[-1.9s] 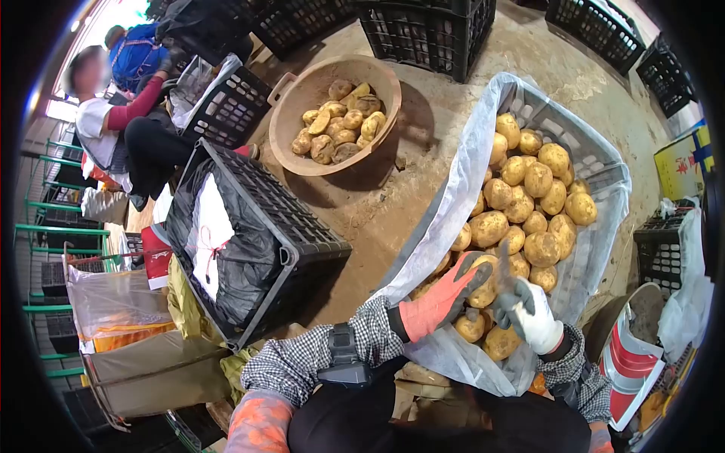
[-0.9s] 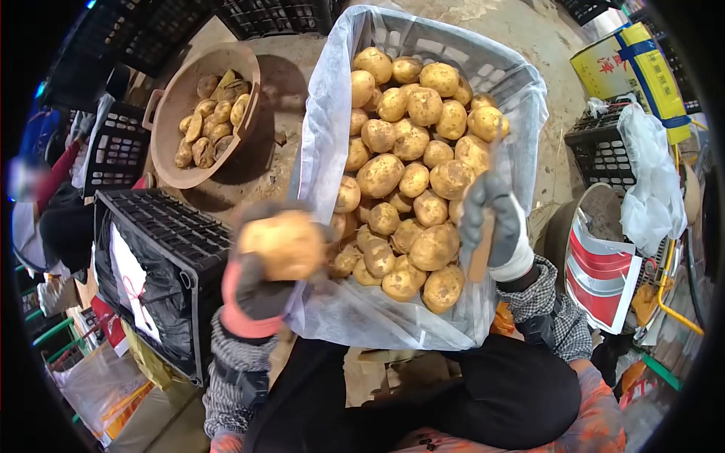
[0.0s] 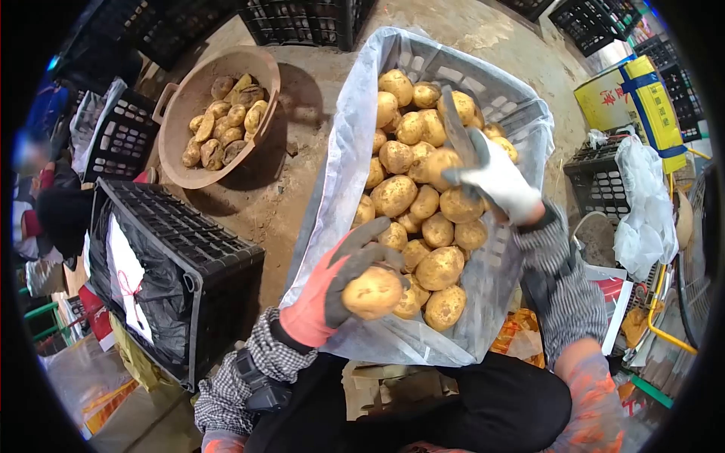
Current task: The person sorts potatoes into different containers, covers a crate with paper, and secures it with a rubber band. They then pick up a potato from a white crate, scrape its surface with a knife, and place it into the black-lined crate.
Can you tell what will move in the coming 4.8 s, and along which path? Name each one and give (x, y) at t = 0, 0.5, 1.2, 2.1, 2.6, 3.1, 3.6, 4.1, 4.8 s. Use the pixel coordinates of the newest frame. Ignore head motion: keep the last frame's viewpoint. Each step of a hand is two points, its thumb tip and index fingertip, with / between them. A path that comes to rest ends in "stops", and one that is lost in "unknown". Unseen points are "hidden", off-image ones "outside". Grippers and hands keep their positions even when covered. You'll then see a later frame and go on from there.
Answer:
knife with wooden handle: (467, 153) (455, 222) (421, 259) (460, 196) (434, 225) (440, 223) (426, 248) (422, 258) (415, 263)
oval yellow potato: (373, 292) (393, 312) (392, 300) (387, 288) (386, 287) (395, 299) (398, 305) stops
yellow potato: (442, 168) (404, 260) (393, 249) (386, 243) (371, 251) hidden hidden hidden hidden
round yellow potato: hidden hidden hidden (428, 199) (402, 238) (401, 248) (400, 253) stops
left hand: (373, 265)/(389, 251) (401, 274)/(406, 238) (393, 262)/(392, 223) (378, 264)/(385, 229) (393, 265)/(386, 225) (398, 285)/(387, 233) (401, 287)/(388, 232) (406, 294)/(388, 236) (410, 292)/(386, 243)
right hand: (452, 178)/(456, 141) (448, 242)/(441, 224) (429, 294)/(417, 258) (447, 186)/(432, 182) (421, 245)/(412, 214) (442, 230)/(422, 215) (430, 255)/(433, 288) (435, 280)/(425, 284) (430, 295)/(424, 286)

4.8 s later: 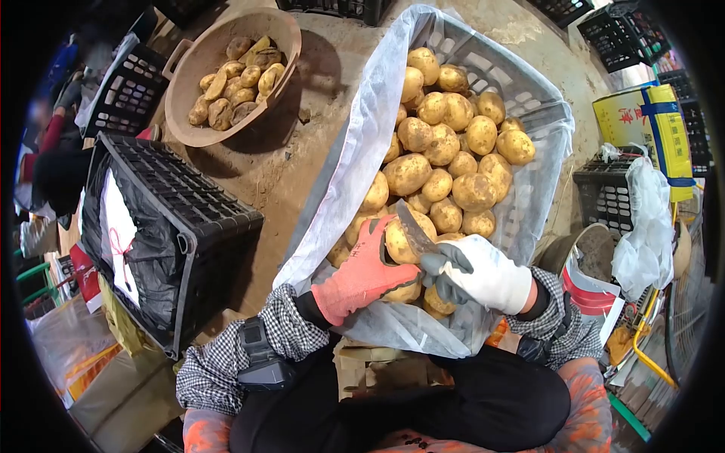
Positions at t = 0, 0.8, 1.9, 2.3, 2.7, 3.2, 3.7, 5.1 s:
knife with wooden handle: (426, 245) (513, 224) (509, 209) (507, 212) (507, 214) (507, 208) (506, 204) (69, 176)
oval yellow potato: (402, 290) (263, 289) (54, 268) hidden (103, 321) (122, 420) hidden hidden
yellow potato: hidden (205, 211) (36, 271) hidden (73, 304) (93, 411) hidden hidden
round yellow potato: (409, 238) (269, 186) (36, 249) hidden (78, 289) (90, 396) hidden hidden
left hand: (417, 275)/(395, 221) (159, 250)/(267, 176) (33, 287)/(34, 244) unknown
right hand: (439, 280)/(432, 270) (502, 232)/(505, 214) (491, 223)/(502, 204) (489, 225)/(501, 206) (490, 223)/(501, 206) (490, 215)/(499, 198) (489, 212)/(499, 191) (54, 197)/(71, 175)

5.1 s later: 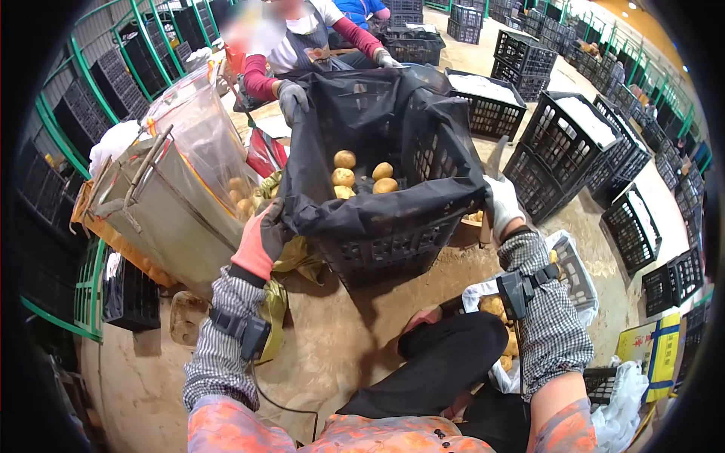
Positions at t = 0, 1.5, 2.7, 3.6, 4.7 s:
knife with wooden handle: (492, 181) (484, 207) (625, 328) (613, 338) (556, 316)
black crate with black liner: (383, 181) (378, 165) (401, 180) (407, 202) (407, 202)
large yellow potato: hidden hidden hidden (559, 319) (541, 314)
left hand: (285, 217)/(291, 203) (309, 269)/(301, 249) (471, 211)/(492, 179) (566, 306)/(558, 311) (542, 323)/(543, 297)
right hand: (480, 173)/(479, 174) (465, 211)/(464, 208) (635, 313)/(624, 307) (618, 331)/(606, 328) (558, 320)/(546, 333)

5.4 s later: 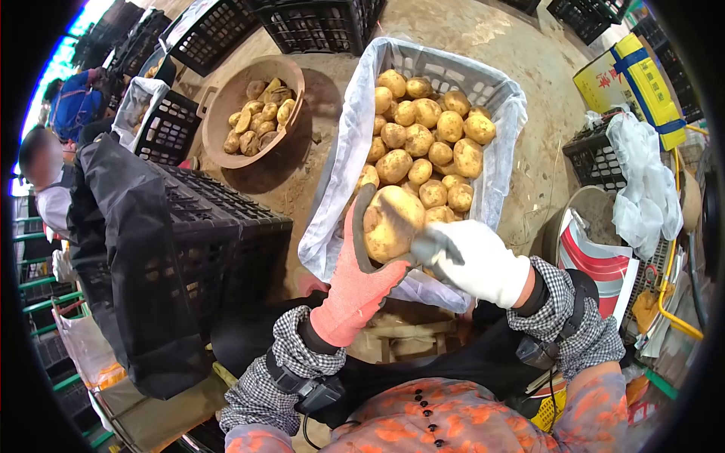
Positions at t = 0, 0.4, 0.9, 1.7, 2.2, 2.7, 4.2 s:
knife with wooden handle: (415, 233) (416, 217) (427, 214) (448, 199) (455, 212) (408, 241) (395, 246)
large yellow potato: (392, 225) (392, 229) (393, 226) (393, 226) (396, 227) (399, 233) (386, 242)
left hand: (406, 267)/(372, 189) (397, 260)/(378, 201) (404, 261)/(382, 200) (362, 222)/(393, 203) (406, 264)/(376, 196) (400, 264)/(384, 205) (393, 267)/(359, 194)
right hand: (426, 251)/(425, 245) (421, 237)/(426, 251) (434, 229)/(429, 245) (451, 210)/(442, 197) (450, 211)/(440, 237) (420, 269)/(418, 262) (410, 266)/(411, 279)

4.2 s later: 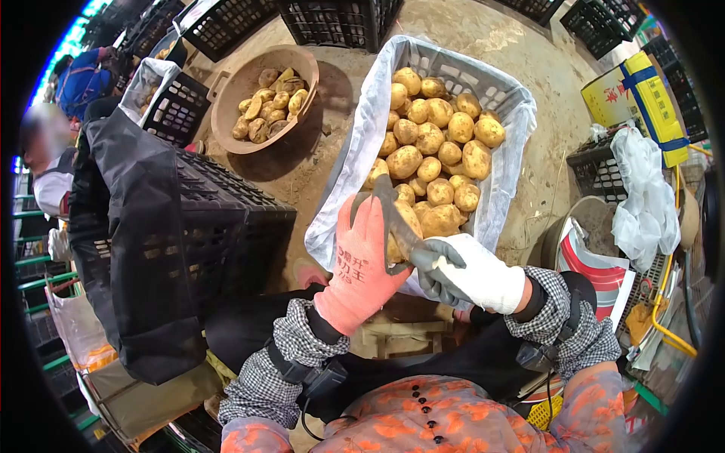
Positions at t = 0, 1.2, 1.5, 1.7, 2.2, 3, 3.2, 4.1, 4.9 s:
knife with wooden handle: (410, 236) (583, 177) (507, 194) (498, 214) (432, 233) (470, 205) (460, 205) (563, 179) (470, 200)
yellow potato: hidden (378, 202) (423, 192) (440, 219) (420, 232) (424, 218) (421, 225) (67, 257) hidden
oval yellow potato: hidden hidden hidden hidden hidden hidden hidden (418, 215) (449, 210)
left hand: (404, 257)/(380, 180) (387, 186)/(371, 153) (410, 179)/(420, 158) (460, 263)/(436, 175) (426, 266)/(413, 190) (429, 264)/(410, 183) (442, 268)/(415, 186) (75, 271)/(93, 191) (410, 176)/(445, 179)
right hand: (424, 256)/(423, 269) (591, 159)/(563, 180) (512, 191)/(483, 215) (499, 204)/(470, 227) (444, 263)/(445, 249) (462, 212)/(450, 222) (458, 217)/(448, 227) (577, 143)/(546, 184) (481, 217)/(466, 234)

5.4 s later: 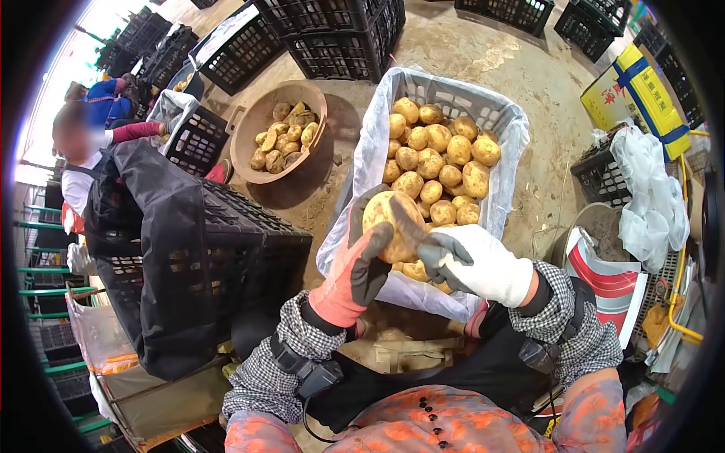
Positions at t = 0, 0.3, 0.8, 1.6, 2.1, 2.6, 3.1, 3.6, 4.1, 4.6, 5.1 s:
knife with wooden handle: (417, 238) (419, 234) (458, 220) (435, 229) (440, 221) (547, 187) (557, 175) (453, 209) (424, 224) (441, 227) (449, 215)
oval yellow potato: (392, 226) (392, 227) (407, 229) (398, 234) (393, 240) (130, 265) hidden hidden hidden hidden hidden
large yellow potato: (452, 245) (452, 245) (452, 245) (452, 245) (452, 245) (452, 245) (449, 239) (414, 235) (392, 233) (407, 246) (404, 237)
left hand: (381, 227)/(384, 193) (395, 240)/(398, 200) (420, 271)/(393, 189) (404, 262)/(389, 206) (408, 273)/(379, 201) (172, 230)/(196, 182) (458, 254)/(452, 224) (400, 252)/(388, 181) (395, 255)/(380, 198) (424, 278)/(396, 204) (373, 236)/(388, 197)
right hand: (427, 260)/(434, 260) (418, 261)/(426, 266) (452, 210)/(439, 237) (429, 248)/(433, 260) (438, 234)/(440, 263) (574, 146)/(536, 178) (571, 144)/(536, 179) (462, 225)/(452, 236) (428, 244)/(431, 245) (440, 221)/(433, 250) (447, 213)/(448, 244)

